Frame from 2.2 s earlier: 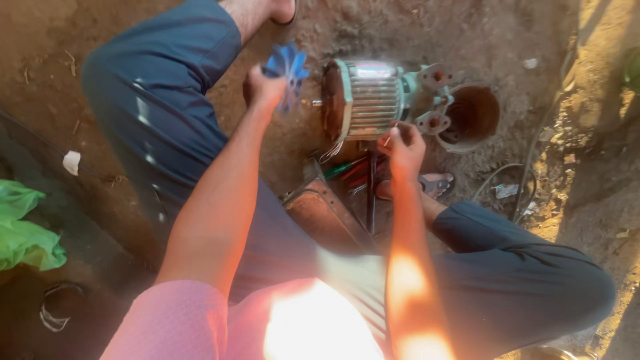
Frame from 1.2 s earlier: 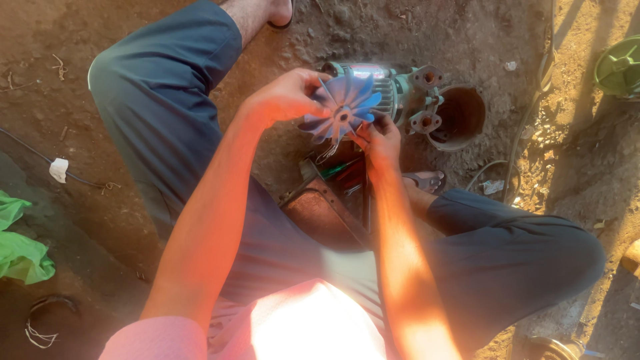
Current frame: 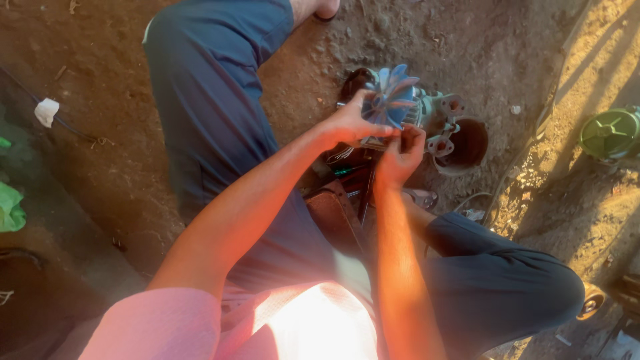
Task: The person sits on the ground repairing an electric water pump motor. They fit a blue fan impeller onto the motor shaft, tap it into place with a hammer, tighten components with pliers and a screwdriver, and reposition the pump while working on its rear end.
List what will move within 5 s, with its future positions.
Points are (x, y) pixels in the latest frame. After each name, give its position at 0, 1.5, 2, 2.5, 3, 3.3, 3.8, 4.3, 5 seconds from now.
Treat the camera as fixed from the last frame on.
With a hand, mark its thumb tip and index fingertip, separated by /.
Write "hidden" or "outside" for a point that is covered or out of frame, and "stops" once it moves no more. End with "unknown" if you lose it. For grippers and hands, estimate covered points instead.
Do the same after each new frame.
blue fan impeller: (390, 99) (416, 124) (413, 124) (365, 114) (329, 95) (326, 108) stops
left hand: (388, 131)/(377, 96) (407, 134)/(436, 105) (381, 67)/(398, 52) (358, 116)/(353, 106) (328, 95)/(328, 89) (320, 111)/(321, 99) (324, 111)/(327, 97) stops
right hand: (396, 130)/(403, 127) (436, 136)/(432, 129) (418, 147)/(415, 135) (386, 126)/(393, 123) (409, 125)/(411, 122) (413, 128)/(416, 126) (411, 128)/(413, 126) stops

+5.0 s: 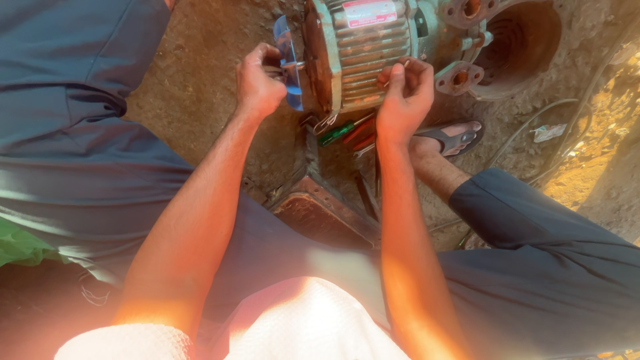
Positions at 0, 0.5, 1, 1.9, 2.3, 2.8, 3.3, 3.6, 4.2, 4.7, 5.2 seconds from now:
blue fan impeller: (289, 64) (288, 63) (287, 62) (281, 62) (280, 61) (281, 62) (280, 63) (279, 65) (288, 62) (280, 72) (282, 79)
hammer with metal handle: (377, 152) (377, 152) (377, 152) (377, 152) (377, 152) (377, 152) (380, 154) (377, 158) (392, 207) (262, 166) (252, 148)
thin metal pin: (402, 63) (404, 59) (415, 76) (462, 95) (471, 75) (459, 86) stops
left hand: (288, 70)/(281, 57) (289, 69)/(282, 57) (287, 56)/(279, 56) (280, 60)/(275, 51) (278, 61)/(273, 51) (275, 65)/(277, 51) (274, 64)/(274, 52) (272, 69)/(270, 51) (265, 38)/(262, 27) (272, 28)/(268, 34) (273, 30)/(269, 37)
right hand: (398, 67)/(400, 63) (398, 65)/(401, 59) (412, 75)/(416, 69) (467, 83)/(477, 74) (462, 74)/(475, 60) (525, 83)/(524, 80) (368, 125)/(384, 114) (362, 121)/(378, 114) (376, 197)/(379, 185) (239, 173)/(245, 139) (233, 139)/(249, 116)

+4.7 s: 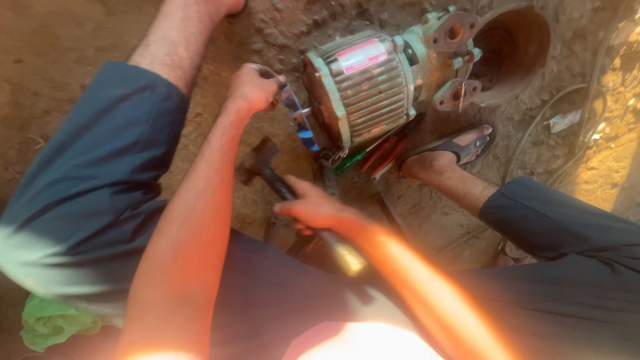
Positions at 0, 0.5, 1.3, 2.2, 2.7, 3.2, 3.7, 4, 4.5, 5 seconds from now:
blue fan impeller: (296, 113) (299, 119) (299, 118) (300, 117) (295, 118) (295, 118) (299, 118) (301, 115) (308, 115) (313, 112)
hammer with metal handle: (294, 200) (282, 183) (287, 186) (294, 188) (294, 187) (293, 191) (296, 189) (304, 183) (295, 196) (301, 187)
left hand: (284, 77)/(281, 83) (285, 79)/(282, 85) (287, 79)/(284, 85) (287, 79)/(285, 83) (283, 81)/(281, 87) (284, 80)/(283, 85) (286, 80)/(285, 84) (291, 77)/(291, 80) (296, 76)/(293, 79) (300, 72)/(295, 77)
right hand: (275, 210)/(275, 178) (265, 181)/(275, 156) (269, 183)/(274, 162) (271, 186)/(274, 164) (272, 190)/(276, 165) (271, 195)/(274, 171) (272, 190)/(273, 169) (282, 186)/(283, 164) (275, 198)/(286, 172) (287, 184)/(292, 159)

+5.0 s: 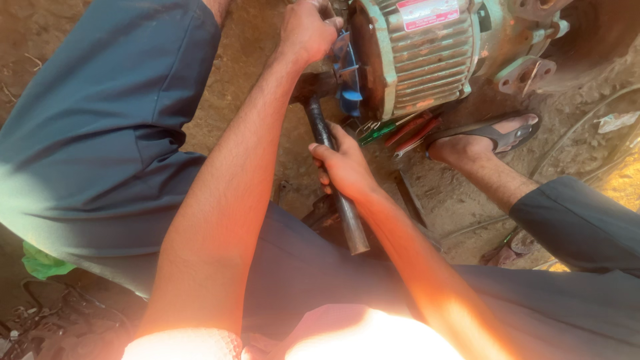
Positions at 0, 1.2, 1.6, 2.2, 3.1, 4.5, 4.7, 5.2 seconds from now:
hammer with metal handle: (331, 157) (326, 149) (342, 161) (338, 160) (334, 154) (364, 173) (357, 168) (383, 184)
right hand: (311, 150)/(318, 122) (309, 145)/(318, 117) (322, 158)/(327, 127) (321, 158)/(328, 125) (315, 146)/(321, 117) (341, 176)/(338, 141) (335, 178)/(331, 139) (359, 192)/(352, 144)

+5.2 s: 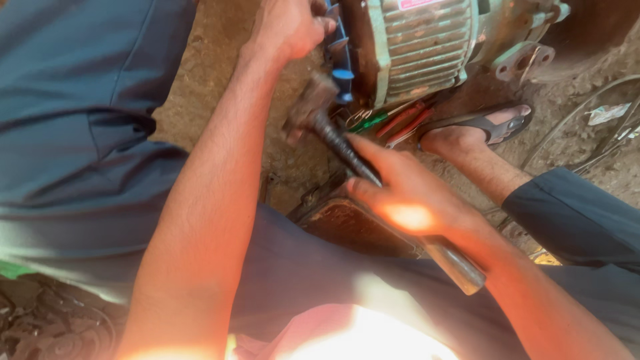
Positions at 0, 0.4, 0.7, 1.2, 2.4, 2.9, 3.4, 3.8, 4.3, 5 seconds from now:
hammer with metal handle: (373, 177) (363, 173) (354, 172) (364, 181) (360, 212) (355, 218) (322, 162) (329, 138) (326, 143) (322, 136)
left hand: (331, 24)/(321, 12) (330, 25)/(328, 20) stops
right hand: (348, 186)/(341, 135) (345, 183)/(341, 141) (336, 185)/(332, 142) (345, 192)/(343, 152) (346, 207)/(338, 173) (338, 208)/(334, 168) (300, 161)/(299, 129) (306, 127)/(309, 101) (302, 134)/(305, 111) (303, 136)/(313, 109)

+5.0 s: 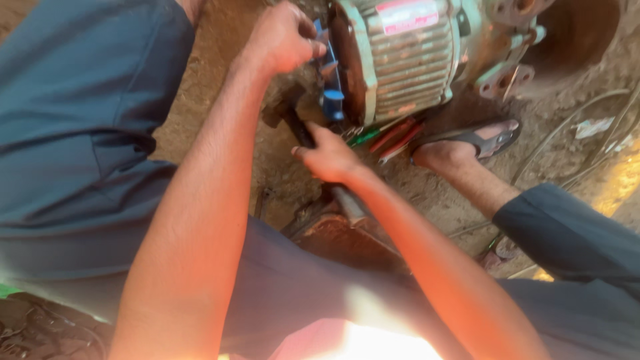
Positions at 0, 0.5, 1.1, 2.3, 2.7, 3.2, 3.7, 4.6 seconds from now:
blue fan impeller: (329, 69) (328, 73) (327, 72) (321, 74) (316, 75) (317, 76) (322, 73) (324, 77)
hammer with metal handle: (314, 152) (307, 130) (317, 137) (313, 139) (311, 137) (325, 124) stops
left hand: (320, 50)/(312, 35) (319, 52)/(313, 43) (318, 52)/(316, 46) (307, 64)/(310, 58) (307, 54)/(304, 47) (308, 55)/(304, 48) (303, 76)/(305, 67) (308, 38)/(310, 37)
right hand: (296, 151)/(306, 125) (306, 154)/(300, 110) (311, 149)/(302, 108) (290, 130)/(297, 103) (296, 150)/(293, 108) (290, 148)/(304, 126) (307, 157)/(315, 143) (335, 118)/(321, 130)

